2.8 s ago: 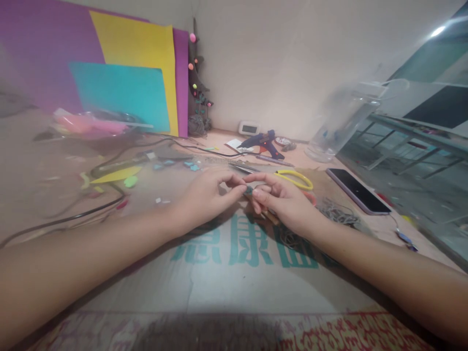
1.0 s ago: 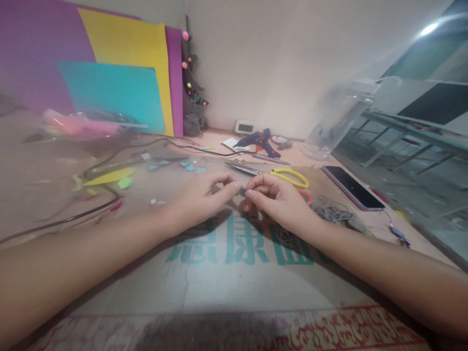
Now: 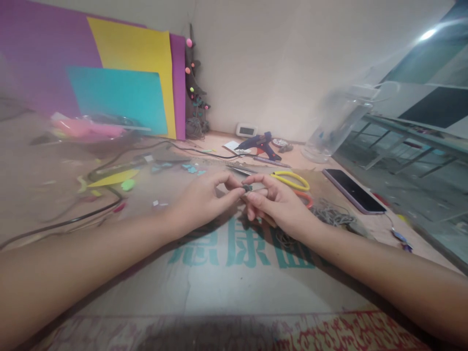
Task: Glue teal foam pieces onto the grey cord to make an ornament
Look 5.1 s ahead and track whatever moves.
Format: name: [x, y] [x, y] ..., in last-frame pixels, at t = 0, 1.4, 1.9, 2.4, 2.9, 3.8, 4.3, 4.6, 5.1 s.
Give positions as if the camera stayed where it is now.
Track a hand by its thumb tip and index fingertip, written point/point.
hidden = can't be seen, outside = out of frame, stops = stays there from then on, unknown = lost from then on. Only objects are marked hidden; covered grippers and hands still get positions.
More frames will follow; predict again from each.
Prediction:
right hand: [247, 191]/[245, 187] [249, 191]/[252, 193] [247, 191]/[251, 195] [246, 193]/[250, 195] [248, 191]/[249, 188] [246, 197]/[249, 202] [248, 191]/[251, 196] [255, 184]/[252, 194] [251, 190]/[252, 187]

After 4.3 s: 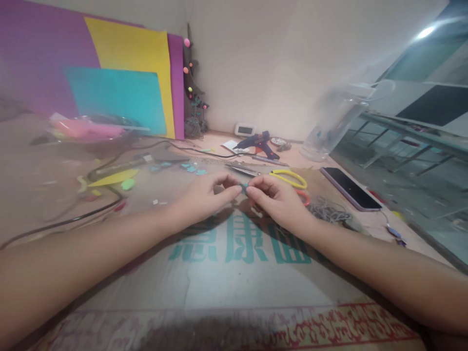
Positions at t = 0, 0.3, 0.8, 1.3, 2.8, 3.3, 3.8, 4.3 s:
small teal foam piece: [244, 188] [243, 186] [240, 181] [244, 190] [242, 182] [241, 179] [237, 175] [238, 176]
dark blue hot glue gun: [256, 140] [256, 140] [256, 140] [256, 140] [265, 133] [296, 162] [287, 186] [286, 187]
left hand: [241, 188]/[239, 193] [239, 188]/[236, 195] [236, 184]/[232, 190] [238, 195]/[238, 198] [236, 185]/[235, 189] [234, 181]/[233, 187] stops
right hand: [246, 189]/[249, 194] [252, 182]/[250, 192] [249, 188]/[250, 185] [249, 193]/[247, 193] [263, 143]/[264, 146] [278, 173]/[279, 175] [271, 192]/[277, 192] [270, 192]/[279, 192]

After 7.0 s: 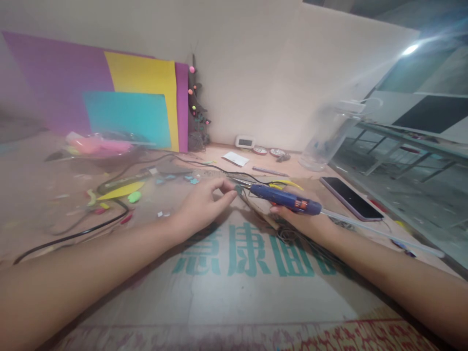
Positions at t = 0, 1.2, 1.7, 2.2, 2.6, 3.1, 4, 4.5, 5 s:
dark blue hot glue gun: [284, 199] [265, 142] [258, 152] stops
right hand: [269, 205]/[278, 205] [261, 149]/[263, 151] [257, 161]/[262, 160] [277, 174]/[274, 173] [244, 205]/[248, 188] [254, 205]/[249, 202] [260, 203]/[255, 195] [258, 203]/[254, 200] [260, 208]/[251, 198]

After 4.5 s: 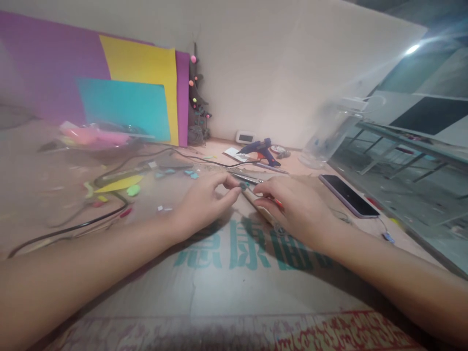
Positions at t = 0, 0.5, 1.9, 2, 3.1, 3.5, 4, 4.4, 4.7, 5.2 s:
small teal foam piece: [244, 185] [245, 187] [252, 201] [252, 200] [252, 199] [251, 199] [250, 197] stops
left hand: [237, 190]/[234, 194] [239, 191]/[235, 195] [243, 204]/[242, 208] [243, 203]/[243, 208] [248, 203]/[251, 207] [248, 199]/[247, 206] [247, 197]/[246, 203] [246, 200]/[249, 202] [247, 200]/[249, 205] [246, 195]/[242, 202]
right hand: [260, 198]/[256, 195] [263, 204]/[253, 193] [252, 193]/[256, 198] [253, 191]/[257, 197] [252, 191]/[257, 195] [253, 191]/[257, 196] [251, 193]/[256, 199] [251, 191]/[256, 198] [252, 191]/[256, 198] [250, 196]/[255, 199]

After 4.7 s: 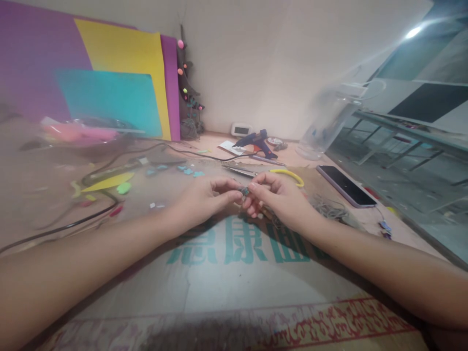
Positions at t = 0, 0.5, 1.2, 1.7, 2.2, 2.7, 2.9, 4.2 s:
left hand: [242, 194]/[244, 198] [240, 189]/[237, 196] [240, 189]/[239, 198] [240, 191]/[242, 191] [239, 188]/[237, 191] [243, 191]/[239, 193] [243, 189]/[241, 192] [242, 190]/[239, 196]
right hand: [246, 185]/[251, 192] [245, 189]/[250, 193] [243, 190]/[249, 191] [244, 190]/[248, 192] [243, 192]/[243, 185] [243, 188]/[246, 190] [242, 188]/[247, 190] [241, 192]/[246, 197]

